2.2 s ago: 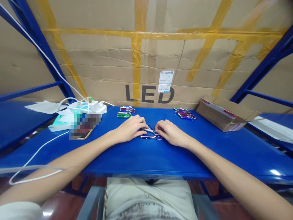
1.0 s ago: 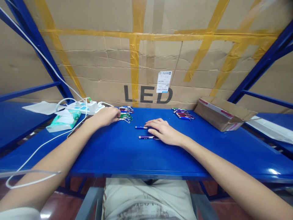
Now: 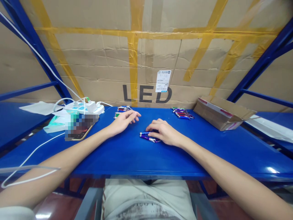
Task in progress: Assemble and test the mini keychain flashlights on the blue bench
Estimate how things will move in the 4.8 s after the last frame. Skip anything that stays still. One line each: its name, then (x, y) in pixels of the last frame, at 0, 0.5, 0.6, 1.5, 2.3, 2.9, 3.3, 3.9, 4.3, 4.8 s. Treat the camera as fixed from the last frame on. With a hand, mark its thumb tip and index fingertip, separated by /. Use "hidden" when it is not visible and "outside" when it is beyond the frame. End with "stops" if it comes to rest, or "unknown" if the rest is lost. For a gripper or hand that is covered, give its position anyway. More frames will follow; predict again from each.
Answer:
blue keychain flashlight: (145, 133) (153, 124) (153, 126) (155, 124) (156, 122) (154, 124) (152, 129) (142, 129) (142, 129) (125, 124)
left hand: (137, 111)/(140, 117) (124, 99)/(134, 107) (122, 98)/(133, 107) (120, 98)/(136, 107) (120, 98)/(136, 108) (143, 122)/(142, 121) (146, 129)/(146, 127) (138, 127)/(140, 128) (139, 129)/(140, 129) (119, 125)/(121, 124)
right hand: (148, 134)/(146, 133) (154, 124)/(150, 124) (153, 127)/(150, 127) (153, 125)/(151, 126) (154, 123)/(152, 123) (152, 126)/(149, 125) (148, 130)/(145, 130) (150, 129)/(149, 131) (152, 128)/(151, 129) (149, 131)/(151, 132)

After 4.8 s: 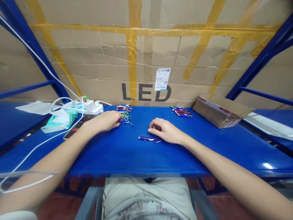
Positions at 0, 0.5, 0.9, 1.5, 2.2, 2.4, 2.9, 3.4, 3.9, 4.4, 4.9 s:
blue keychain flashlight: (124, 123) (120, 120) hidden hidden hidden hidden hidden (119, 119) hidden hidden hidden
purple keychain flashlight: (146, 139) (147, 136) (148, 129) (155, 124) (157, 121) (158, 121) (157, 122) (149, 128) (144, 129) (140, 130) (132, 129)
left hand: (119, 124)/(120, 123) (118, 120)/(113, 119) (129, 102)/(136, 110) (117, 96)/(135, 107) (117, 97)/(136, 107) (117, 96)/(136, 107) (117, 96)/(135, 107) (147, 131)/(146, 128) (140, 129)/(138, 129) (136, 132)/(130, 131) (134, 129)/(132, 130)
right hand: (148, 130)/(150, 131) (147, 137)/(148, 136) (150, 130)/(150, 132) (153, 125)/(152, 127) (156, 122)/(154, 125) (156, 121)/(155, 125) (155, 123)/(153, 126) (148, 130)/(147, 132) (149, 130)/(148, 130) (150, 131)/(145, 130) (152, 129)/(148, 129)

